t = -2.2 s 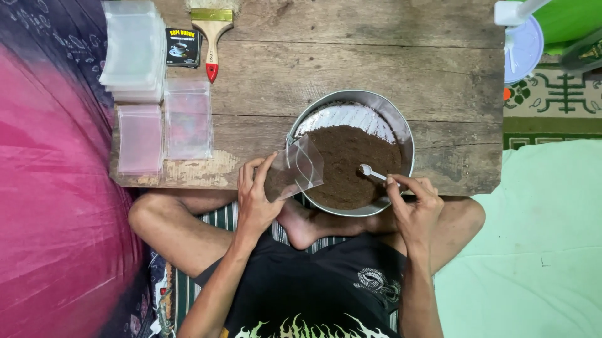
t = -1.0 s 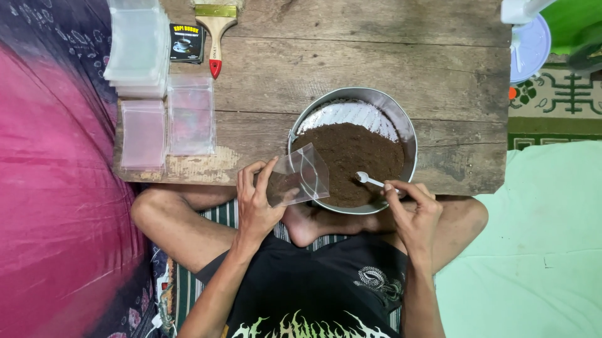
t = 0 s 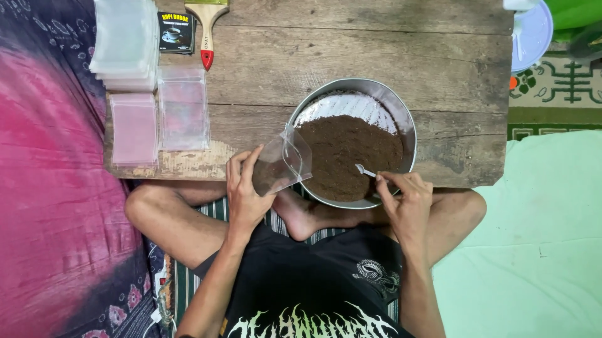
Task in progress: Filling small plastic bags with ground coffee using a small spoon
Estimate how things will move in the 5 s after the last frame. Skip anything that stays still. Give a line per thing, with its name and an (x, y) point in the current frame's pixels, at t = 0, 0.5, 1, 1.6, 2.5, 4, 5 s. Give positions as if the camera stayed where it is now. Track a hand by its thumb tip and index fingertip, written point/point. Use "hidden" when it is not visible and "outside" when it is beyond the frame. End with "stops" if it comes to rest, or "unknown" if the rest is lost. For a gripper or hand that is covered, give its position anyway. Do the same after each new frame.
clear plastic zip bag: (282, 163) (317, 174) (312, 171) (300, 165) (291, 164) (273, 166) (292, 161)
small white plastic spoon: (368, 173) (389, 167) (373, 165) (378, 163) (366, 169) (362, 174) (380, 165)
left hand: (291, 181)/(263, 147) (316, 196)/(299, 153) (313, 192)/(295, 150) (303, 188)/(281, 146) (300, 185)/(273, 147) (281, 187)/(257, 148) (299, 183)/(273, 146)
right hand: (380, 177)/(379, 176) (409, 176)/(408, 171) (391, 172)/(389, 169) (393, 170)/(391, 166) (381, 174)/(379, 172) (376, 178)/(373, 177) (396, 173)/(396, 168)

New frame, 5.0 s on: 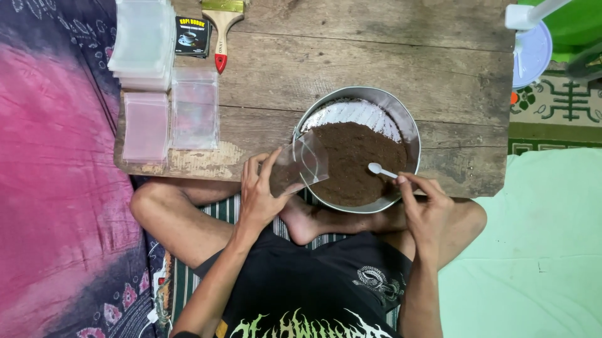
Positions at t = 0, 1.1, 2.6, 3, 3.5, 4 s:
clear plastic zip bag: (298, 165) (312, 161) (304, 155) stops
small white plastic spoon: (385, 172) (395, 164) (372, 171) (396, 165) (370, 169) (365, 172)
left hand: (305, 186)/(280, 149) (315, 184)/(294, 143) (308, 178)/(287, 137) stops
right hand: (400, 180)/(400, 175) (408, 176)/(412, 167) (377, 179)/(379, 170) (411, 173)/(405, 172) (381, 176)/(378, 172) (371, 182)/(371, 172)

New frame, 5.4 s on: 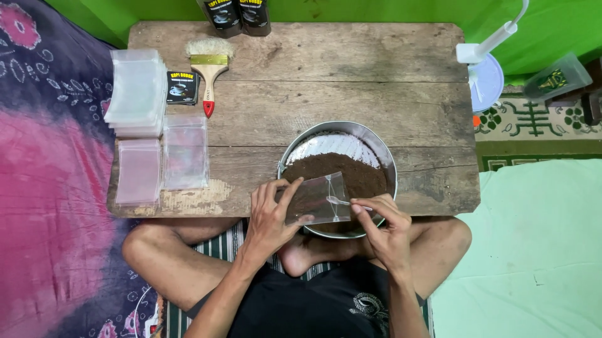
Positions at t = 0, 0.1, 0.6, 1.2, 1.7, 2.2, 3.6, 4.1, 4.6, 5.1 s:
clear plastic zip bag: (318, 199) (314, 199) (276, 194) (315, 204) (281, 196) (307, 201) (316, 200) (285, 190) (310, 198) (278, 196)
small white plastic spoon: (345, 203) (356, 200) (349, 192) (346, 204) (347, 201) (376, 197) (347, 201) (350, 195) (373, 190) (362, 190)
left hand: (314, 218)/(303, 179) (311, 218)/(299, 178) (285, 213)/(260, 180) (312, 223)/(302, 183) (293, 218)/(270, 181) (308, 223)/(292, 182) (315, 220)/(302, 179) (294, 211)/(272, 173) (308, 219)/(293, 177) (290, 214)/(265, 178)
right hand: (351, 208)/(351, 201) (365, 203)/(364, 197) (355, 194)/(354, 192) (356, 209)/(356, 204) (353, 201)/(351, 199) (391, 200)/(392, 191) (357, 209)/(357, 199) (354, 198)/(356, 191) (385, 193)/(384, 186) (369, 194)/(369, 185)

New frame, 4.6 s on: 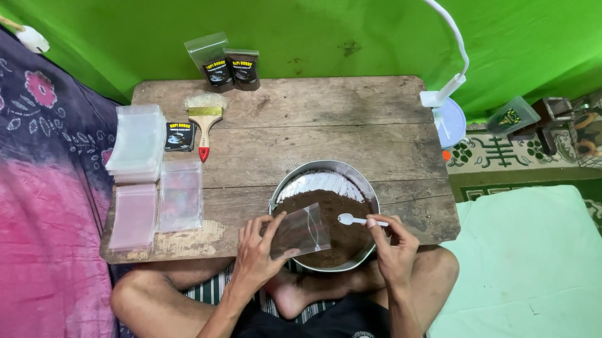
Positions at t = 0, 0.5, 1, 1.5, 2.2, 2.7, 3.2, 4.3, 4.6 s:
clear plastic zip bag: (301, 232) (271, 232) (279, 231) (305, 239) (259, 233) (308, 239) (269, 229) (279, 227) (266, 230)
small white plastic spoon: (358, 221) (349, 222) (359, 220) (336, 236) (344, 221) (334, 237) (334, 231) (344, 221) (338, 226)
left hand: (301, 253)/(284, 213) (282, 250)/(258, 215) (284, 249)/(264, 216) (305, 257)/(291, 220) (278, 247)/(250, 214) (311, 257)/(296, 218) (280, 247)/(256, 213) (286, 245)/(266, 212) (276, 247)/(254, 214)
right hand: (369, 223)/(368, 217) (355, 226)/(355, 217) (369, 223)/(367, 216) (345, 244)/(342, 234) (352, 223)/(353, 217) (343, 243)/(341, 237) (339, 230)/(338, 229) (352, 224)/(350, 221) (345, 227)/(343, 224)

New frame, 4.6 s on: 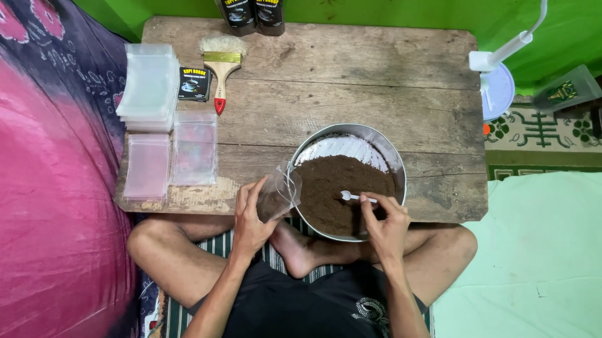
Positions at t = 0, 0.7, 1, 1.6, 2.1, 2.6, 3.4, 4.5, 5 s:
clear plastic zip bag: (278, 194) (319, 198) (288, 192) (316, 199) (307, 196) (287, 194) (295, 195) (301, 190) (288, 196)
small white plastic spoon: (356, 197) (370, 197) (368, 194) (386, 195) (370, 192) (365, 194) (362, 192) (373, 188) (364, 192)
left hand: (288, 213)/(267, 177) (320, 218)/(307, 178) (298, 212)/(275, 177) (318, 220)/(302, 179) (313, 218)/(292, 178) (296, 215)/(271, 177) (304, 218)/(281, 179) (308, 213)/(288, 173) (293, 217)/(276, 178)
right hand: (363, 199)/(362, 195) (382, 204)/(381, 198) (374, 196)/(372, 194) (397, 200)/(396, 196) (379, 198)/(380, 190) (372, 197)/(374, 191) (370, 197)/(371, 188) (385, 194)/(381, 187) (374, 197)/(372, 193)

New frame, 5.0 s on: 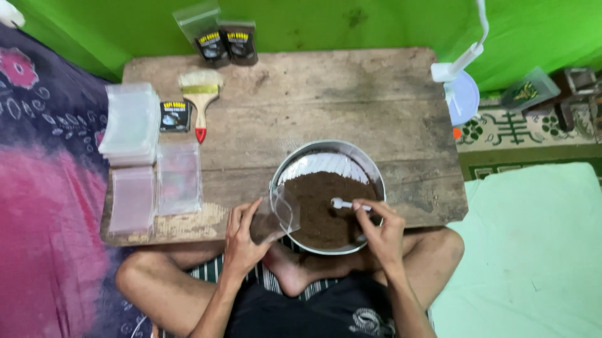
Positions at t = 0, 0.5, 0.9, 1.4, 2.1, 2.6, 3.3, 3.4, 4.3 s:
clear plastic zip bag: (275, 215) (309, 221) (262, 217) (297, 218) (271, 213) (298, 218) (267, 214) (273, 213) (259, 214)
small white plastic spoon: (347, 205) (338, 220) (331, 211) (361, 210) (337, 215) (358, 209) (349, 210) (354, 208) (346, 210)
left hand: (281, 235)/(262, 198) (313, 241)/(299, 199) (276, 235)/(250, 200) (300, 238)/(283, 198) (285, 232)/(258, 197) (301, 239)/(286, 199) (280, 232)/(255, 199) (283, 233)/(259, 199) (273, 231)/(249, 197)
right hand: (357, 209)/(355, 206) (350, 225)/(346, 221) (339, 214)/(336, 210) (373, 214)/(370, 209) (342, 215)/(340, 215) (369, 211)/(366, 208) (355, 211)/(353, 210) (363, 209)/(361, 208) (351, 211)/(348, 209)

